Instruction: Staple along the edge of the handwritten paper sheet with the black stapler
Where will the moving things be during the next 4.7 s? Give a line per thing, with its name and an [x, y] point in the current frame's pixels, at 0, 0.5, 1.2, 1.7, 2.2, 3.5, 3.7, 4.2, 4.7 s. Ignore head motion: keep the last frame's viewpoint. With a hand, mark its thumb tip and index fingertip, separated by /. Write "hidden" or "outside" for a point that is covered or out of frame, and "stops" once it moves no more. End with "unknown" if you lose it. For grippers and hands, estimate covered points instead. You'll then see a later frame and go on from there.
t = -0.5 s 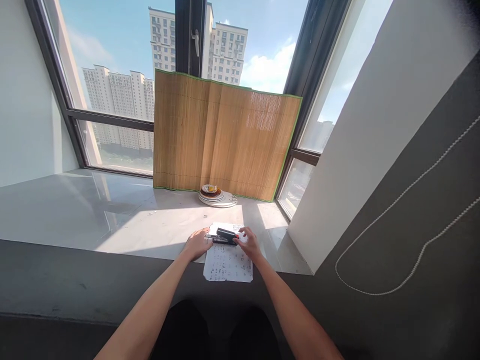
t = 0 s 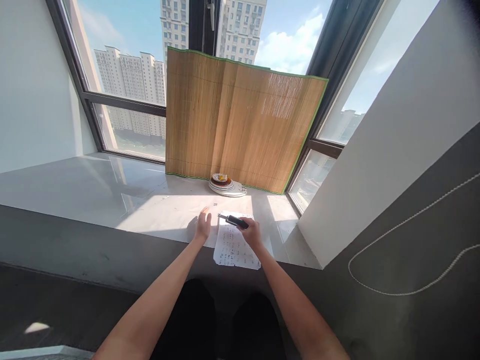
small strip of staples: [215, 204] [215, 204] [215, 204] [215, 204] [215, 204] [224, 214] [225, 216] hidden hidden
small strip of staples: hidden hidden hidden [256, 218] [260, 212] stops
left hand: [212, 214]/[212, 208] [213, 214]/[217, 210] [236, 222]/[232, 218] [212, 218]/[210, 215] [204, 223]/[201, 218] [218, 217]/[225, 215] [220, 218]/[226, 218] [225, 218]/[228, 219] [229, 218]/[231, 222]
right hand: [237, 226]/[235, 221] [240, 225]/[234, 220] [235, 223]/[234, 219] [255, 221]/[255, 221] [261, 212]/[261, 212] [266, 222]/[266, 227] [261, 220]/[263, 227] [242, 233]/[242, 226] [244, 231]/[244, 226]

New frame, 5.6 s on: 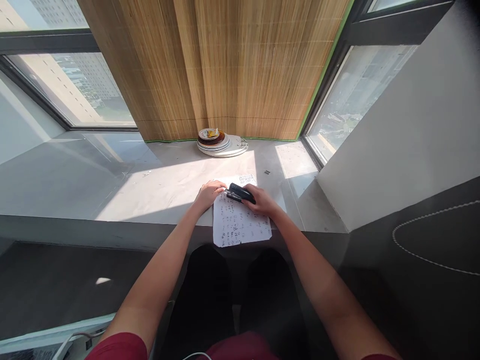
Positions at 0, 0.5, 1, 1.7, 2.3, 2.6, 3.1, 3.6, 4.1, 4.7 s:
black stapler: [241, 193] [240, 193] [241, 192] [271, 178] [264, 178] stops
left hand: [223, 187]/[228, 190] [223, 188]/[228, 188] [229, 197]/[229, 183] [225, 194]/[230, 191] [247, 194]/[255, 187] [250, 198]/[258, 188] stops
right hand: [243, 200]/[241, 194] [243, 200]/[242, 194] [243, 197]/[241, 192] [273, 180]/[273, 173] [269, 180]/[261, 171] [269, 179]/[260, 172] [269, 181]/[258, 172] [267, 180]/[256, 173] stops

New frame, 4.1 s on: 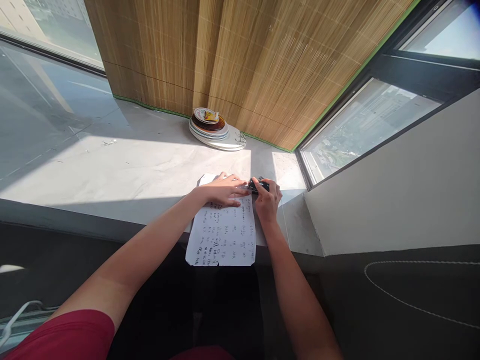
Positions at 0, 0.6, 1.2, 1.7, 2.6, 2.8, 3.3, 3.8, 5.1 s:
black stapler: [258, 186] [257, 186] [267, 185] [276, 186] [284, 189] [292, 190] [258, 219] [247, 215] [247, 215]
left hand: [240, 207]/[251, 196] [240, 206]/[250, 195] [240, 203]/[250, 193] [241, 203]/[249, 187] [162, 166]/[160, 160] [141, 165]/[132, 160] [140, 166]/[133, 161] stops
right hand: [262, 189]/[252, 179] [261, 191]/[250, 180] [267, 193]/[263, 177] [268, 193]/[271, 187] [265, 189]/[268, 188] [266, 187]/[270, 188] [235, 205]/[236, 200] [272, 187]/[268, 183] [219, 172]/[219, 161]

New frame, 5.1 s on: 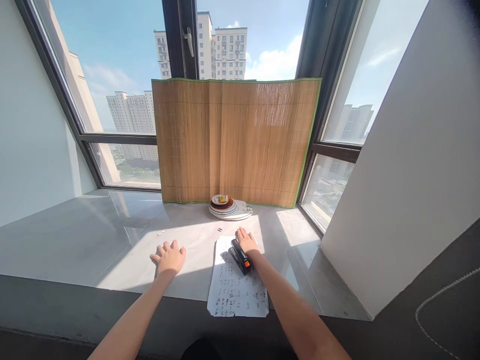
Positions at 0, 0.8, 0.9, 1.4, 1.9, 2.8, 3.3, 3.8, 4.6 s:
black stapler: [240, 257] [240, 257] [240, 257] [258, 268] [255, 267] [218, 264] [251, 261] [256, 261] [256, 261]
handwritten paper sheet: [237, 277] [250, 273] [250, 275] [253, 269] stops
left hand: [180, 248]/[175, 246] [236, 268]/[240, 257] [236, 267]/[240, 256] [241, 267]/[239, 257] [240, 267]/[237, 253] [207, 243]/[213, 237] [204, 243]/[216, 246] unknown
right hand: [238, 240]/[236, 230] [259, 231]/[255, 232] [257, 240]/[257, 241] [266, 262]/[261, 250] [272, 252]/[266, 256] [225, 269]/[215, 265] [250, 259]/[254, 253] [210, 267]/[205, 273] [285, 240]/[281, 240]

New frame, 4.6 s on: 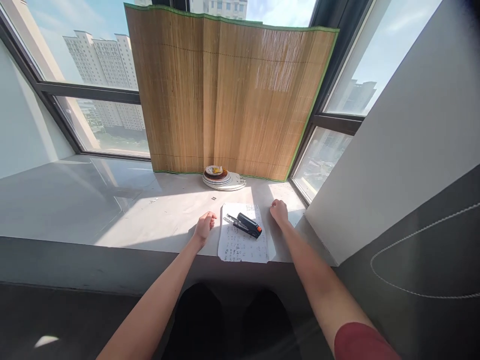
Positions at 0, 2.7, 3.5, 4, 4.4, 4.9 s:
small strip of staples: [214, 198] hidden [224, 219] hidden hidden hidden

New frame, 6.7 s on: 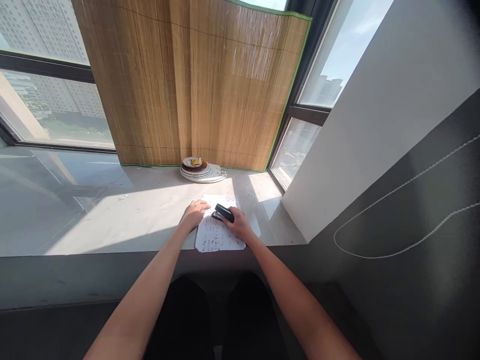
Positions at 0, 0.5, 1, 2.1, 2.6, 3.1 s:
black stapler: [223, 214] [260, 208] [249, 204] [250, 204] [251, 205] [253, 202]
handwritten paper sheet: [221, 225] [219, 224] [223, 231] [228, 237] stops
left hand: [206, 210]/[211, 209] [201, 213]/[209, 212] [235, 210]/[240, 208] [239, 219]/[247, 212] stops
right hand: [224, 218]/[225, 214] [262, 211]/[260, 203] [254, 206]/[250, 194] [255, 206]/[247, 198] [257, 211]/[246, 199] [257, 207]/[254, 197]

